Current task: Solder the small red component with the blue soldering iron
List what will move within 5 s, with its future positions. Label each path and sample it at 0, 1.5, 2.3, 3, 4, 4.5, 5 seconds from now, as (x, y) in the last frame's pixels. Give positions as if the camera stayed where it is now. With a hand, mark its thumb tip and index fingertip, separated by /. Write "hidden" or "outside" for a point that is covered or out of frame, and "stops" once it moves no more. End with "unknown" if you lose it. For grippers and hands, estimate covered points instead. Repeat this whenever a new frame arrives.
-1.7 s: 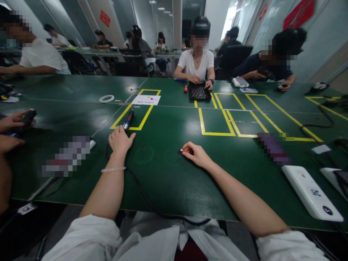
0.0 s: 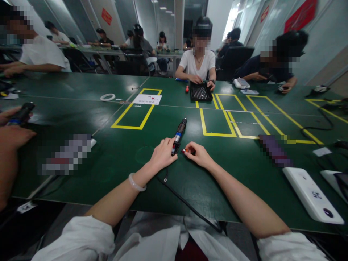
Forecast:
blue and black corded soldering iron: (178, 136) (184, 137) (140, 125) (132, 125) stops
small red component: (184, 151) (180, 151) (150, 143) (127, 137) (145, 131) (181, 155) (181, 154)
left hand: (175, 154)/(177, 139) (181, 153)/(180, 140) (141, 135)/(135, 127) (132, 139)/(129, 134) (144, 131)/(143, 129) (180, 156)/(183, 147) (181, 156)/(183, 147)

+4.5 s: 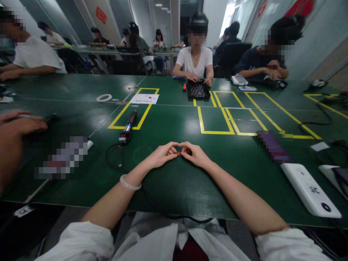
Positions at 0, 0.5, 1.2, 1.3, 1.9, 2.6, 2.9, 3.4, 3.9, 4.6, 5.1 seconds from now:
blue and black corded soldering iron: (128, 127) (128, 127) (128, 127) (128, 127) (128, 127) (128, 127) (128, 127) (129, 126) (133, 127) (179, 139) (180, 139)
left hand: (177, 155)/(180, 146) (179, 155)/(181, 146) (179, 153)/(179, 152) (179, 153)/(179, 152) (179, 153)/(180, 151) (178, 153)/(179, 150) (173, 145)/(173, 140) (133, 137)/(125, 132) (139, 138)/(132, 133) (177, 156)/(178, 140) (178, 156)/(178, 141)

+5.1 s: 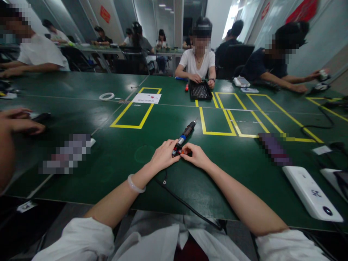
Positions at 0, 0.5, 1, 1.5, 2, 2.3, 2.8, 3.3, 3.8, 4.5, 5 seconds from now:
blue and black corded soldering iron: (182, 138) (183, 139) (183, 136) (150, 125) (132, 123) stops
small red component: (181, 152) (179, 152) (176, 149) (156, 142) (139, 136) (129, 133) (144, 135) (162, 137) (180, 151) stops
left hand: (179, 156)/(180, 141) (182, 156)/(181, 140) (179, 152)/(179, 138) (150, 136)/(145, 127) (133, 133)/(128, 126) (133, 135)/(127, 129) (132, 132)/(128, 132) (163, 139)/(162, 138) (180, 152)/(183, 144) (181, 154)/(181, 152) (181, 154)/(182, 150)

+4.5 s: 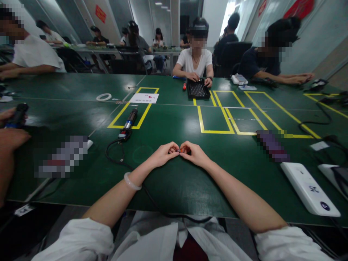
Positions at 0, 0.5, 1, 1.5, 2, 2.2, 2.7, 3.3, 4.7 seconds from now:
blue and black corded soldering iron: (128, 125) (128, 125) (128, 125) (128, 125) (129, 124) (130, 124) (153, 127) (181, 137) (184, 136)
left hand: (180, 153)/(180, 151) (180, 154)/(180, 149) (178, 151)/(179, 150) (151, 136)/(147, 127) (132, 136)/(125, 131) (135, 136)/(127, 130) (156, 141)/(150, 132) (178, 155)/(178, 142) (181, 154)/(180, 139)

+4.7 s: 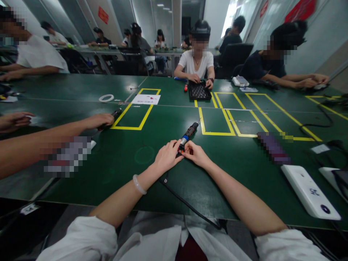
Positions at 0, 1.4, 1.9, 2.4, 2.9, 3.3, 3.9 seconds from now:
blue and black corded soldering iron: (186, 138) (173, 131) (138, 125) (125, 123) (121, 124) (120, 125) (123, 126)
small red component: (182, 151) hidden hidden hidden hidden (116, 131) (180, 151)
left hand: (182, 156)/(182, 141) (171, 144)/(168, 132) (140, 134)/(134, 126) (127, 132)/(120, 126) (125, 134)/(116, 130) (120, 131)/(114, 132) (181, 151)/(183, 141)

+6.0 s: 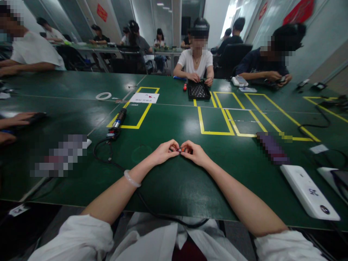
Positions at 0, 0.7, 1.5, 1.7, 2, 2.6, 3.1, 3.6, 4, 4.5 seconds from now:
blue and black corded soldering iron: (117, 124) (117, 124) (135, 124) (154, 126) (175, 131) (185, 132) (182, 133) (183, 134) (181, 131) (146, 122)
small red component: (180, 150) (182, 148) (181, 149) (180, 148) (184, 144) (186, 143) (187, 145) (188, 146) hidden hidden
left hand: (180, 154)/(179, 150) (135, 129)/(130, 124) (143, 134)/(133, 130) (159, 138)/(151, 133) (178, 145)/(172, 137) (187, 148)/(183, 136) (188, 148)/(184, 134) (188, 146)/(184, 135) (185, 143)/(182, 131) (152, 129)/(145, 122)
right hand: (181, 154)/(181, 150) (183, 151)/(184, 147) (182, 151)/(183, 148) (182, 150)/(183, 147) (185, 146)/(186, 143) (187, 146)/(188, 144) (189, 146)/(188, 146) (189, 146)/(187, 146) (189, 149)/(186, 142) (190, 148)/(187, 144)

